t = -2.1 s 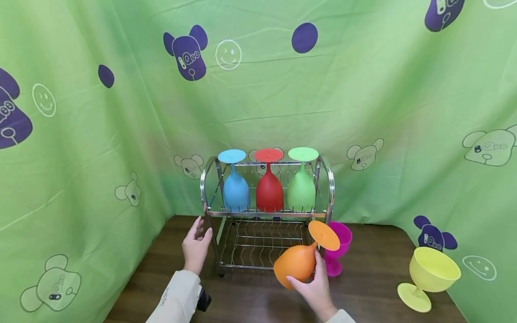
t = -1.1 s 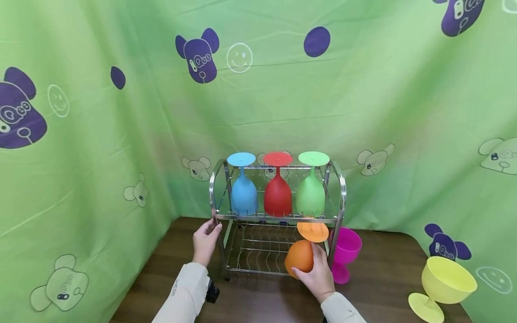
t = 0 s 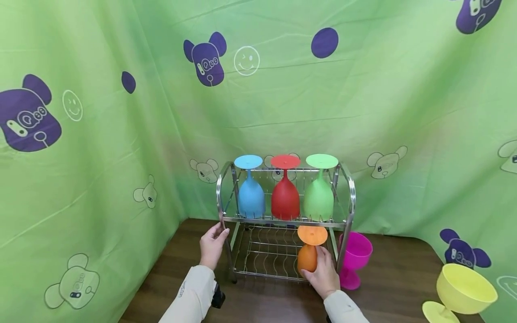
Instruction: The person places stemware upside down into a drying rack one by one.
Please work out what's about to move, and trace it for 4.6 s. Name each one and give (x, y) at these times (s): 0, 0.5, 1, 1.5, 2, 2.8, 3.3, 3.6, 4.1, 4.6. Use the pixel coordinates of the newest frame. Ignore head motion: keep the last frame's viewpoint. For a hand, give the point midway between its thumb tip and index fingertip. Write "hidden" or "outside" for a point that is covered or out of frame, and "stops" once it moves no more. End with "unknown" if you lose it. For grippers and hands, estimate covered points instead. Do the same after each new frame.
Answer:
yellow plastic wine glass: (460, 294) (460, 294) (460, 294) (460, 294) (460, 294) (460, 294) (460, 294) (459, 297) (452, 297) (423, 298)
left hand: (239, 226) (239, 227) (239, 227) (236, 242) (242, 259) (292, 288) (316, 299) (319, 305) (315, 302) (316, 298)
right hand: (323, 257) (325, 260) (328, 261) (335, 270) (377, 292) (472, 312) (491, 308) (479, 298) (471, 294) (437, 286)

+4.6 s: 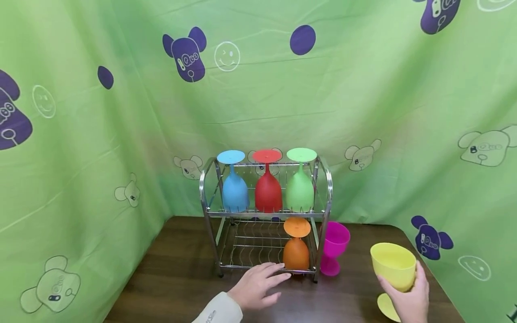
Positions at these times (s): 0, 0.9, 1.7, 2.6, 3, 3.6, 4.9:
yellow plastic wine glass: (394, 278) (305, 275) (298, 276) (294, 266) (301, 268) (311, 262) (308, 262)
left hand: (299, 285) (299, 278) (290, 276) (288, 274) (292, 276) (301, 278) (253, 253)
right hand: (407, 267) (317, 276) (298, 282) (308, 273) (337, 269) (327, 263) (324, 267)

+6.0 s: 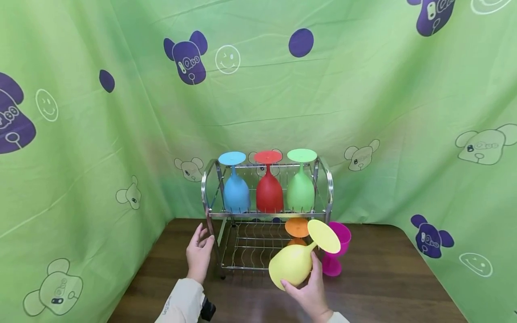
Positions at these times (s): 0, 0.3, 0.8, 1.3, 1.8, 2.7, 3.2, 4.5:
yellow plastic wine glass: (299, 259) (295, 258) (284, 252) (276, 248) (273, 248) (270, 246) stops
left hand: (221, 230) (222, 224) (224, 219) (225, 219) (225, 219) (228, 221) (226, 225) (227, 226)
right hand: (311, 266) (306, 262) (295, 258) (289, 251) (287, 248) (284, 248) (280, 247) (283, 252)

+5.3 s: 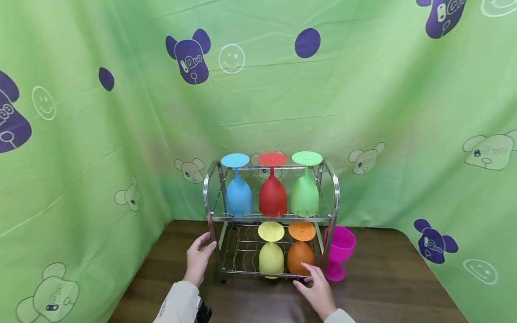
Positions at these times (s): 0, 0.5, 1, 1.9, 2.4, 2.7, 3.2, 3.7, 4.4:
magenta plastic wine glass: (340, 249) (340, 249) (340, 249) (339, 249) (340, 249) (343, 257) (349, 274) (345, 279) (306, 297)
left hand: (227, 238) (239, 253) (282, 285) (289, 304) (282, 302) (282, 293) (291, 293) (299, 288) (307, 291)
right hand: (310, 273) (344, 283) (358, 277) (355, 250) (354, 248) (360, 255) (366, 266) (360, 274) (319, 299)

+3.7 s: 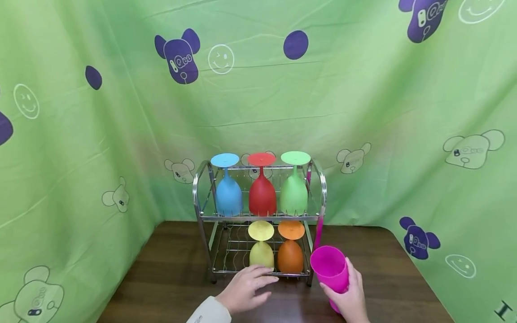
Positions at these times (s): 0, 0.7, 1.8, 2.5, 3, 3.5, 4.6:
magenta plastic wine glass: (333, 275) (295, 294) (289, 303) (289, 279) (294, 273) (293, 271) (293, 267)
left hand: (288, 286) (295, 288) (291, 303) (286, 290) (288, 287) (288, 286) (234, 249)
right hand: (347, 271) (307, 296) (292, 307) (320, 281) (312, 272) (307, 268) (301, 272)

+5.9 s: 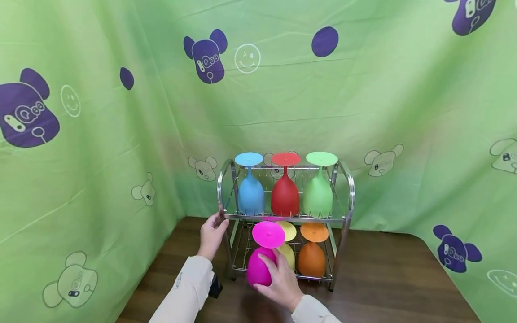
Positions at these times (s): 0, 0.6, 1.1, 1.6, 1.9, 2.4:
magenta plastic wine glass: (263, 259) (259, 250) stops
right hand: (270, 271) (265, 262) (263, 253) stops

